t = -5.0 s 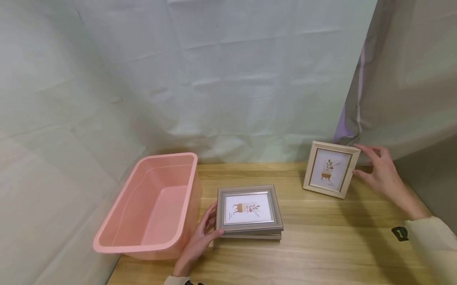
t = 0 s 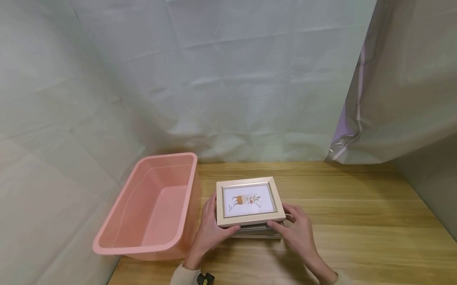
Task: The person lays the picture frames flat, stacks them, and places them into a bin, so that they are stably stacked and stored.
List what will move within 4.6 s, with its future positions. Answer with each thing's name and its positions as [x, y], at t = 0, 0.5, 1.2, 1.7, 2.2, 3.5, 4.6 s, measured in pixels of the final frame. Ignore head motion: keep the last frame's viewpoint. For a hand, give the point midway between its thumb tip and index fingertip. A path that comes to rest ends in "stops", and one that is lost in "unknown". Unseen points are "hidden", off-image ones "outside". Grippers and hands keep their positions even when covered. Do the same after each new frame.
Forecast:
pink plastic bin: [154, 207] [154, 207] [154, 207] [154, 207] [154, 207] [164, 201] [226, 142]
left hand: [218, 209] [218, 211] [220, 212] [217, 216] [150, 236] [107, 233] [169, 138]

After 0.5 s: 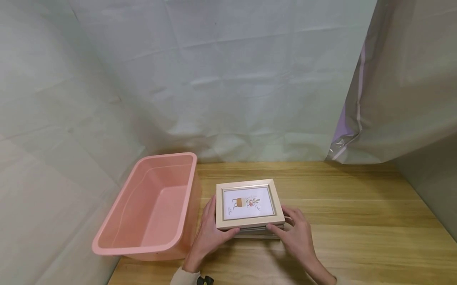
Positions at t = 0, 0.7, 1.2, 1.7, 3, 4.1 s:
pink plastic bin: [153, 207] [153, 207] [153, 207] [153, 207] [164, 201] [225, 142]
left hand: [218, 211] [220, 212] [217, 216] [150, 236] [106, 233] [169, 138]

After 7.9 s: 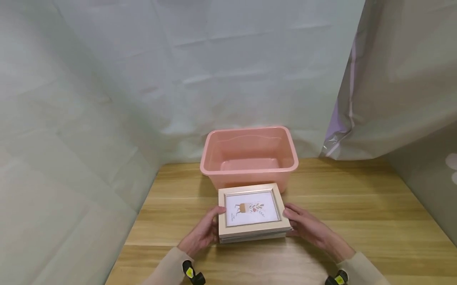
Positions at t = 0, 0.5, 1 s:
cream wooden picture frame: [252, 208] [252, 209] [260, 220]
stack of silver-grey picture frames: [253, 237] [254, 238] [262, 253]
left hand: [217, 211] [212, 204] [213, 219]
right hand: [276, 207] [277, 205] [288, 215]

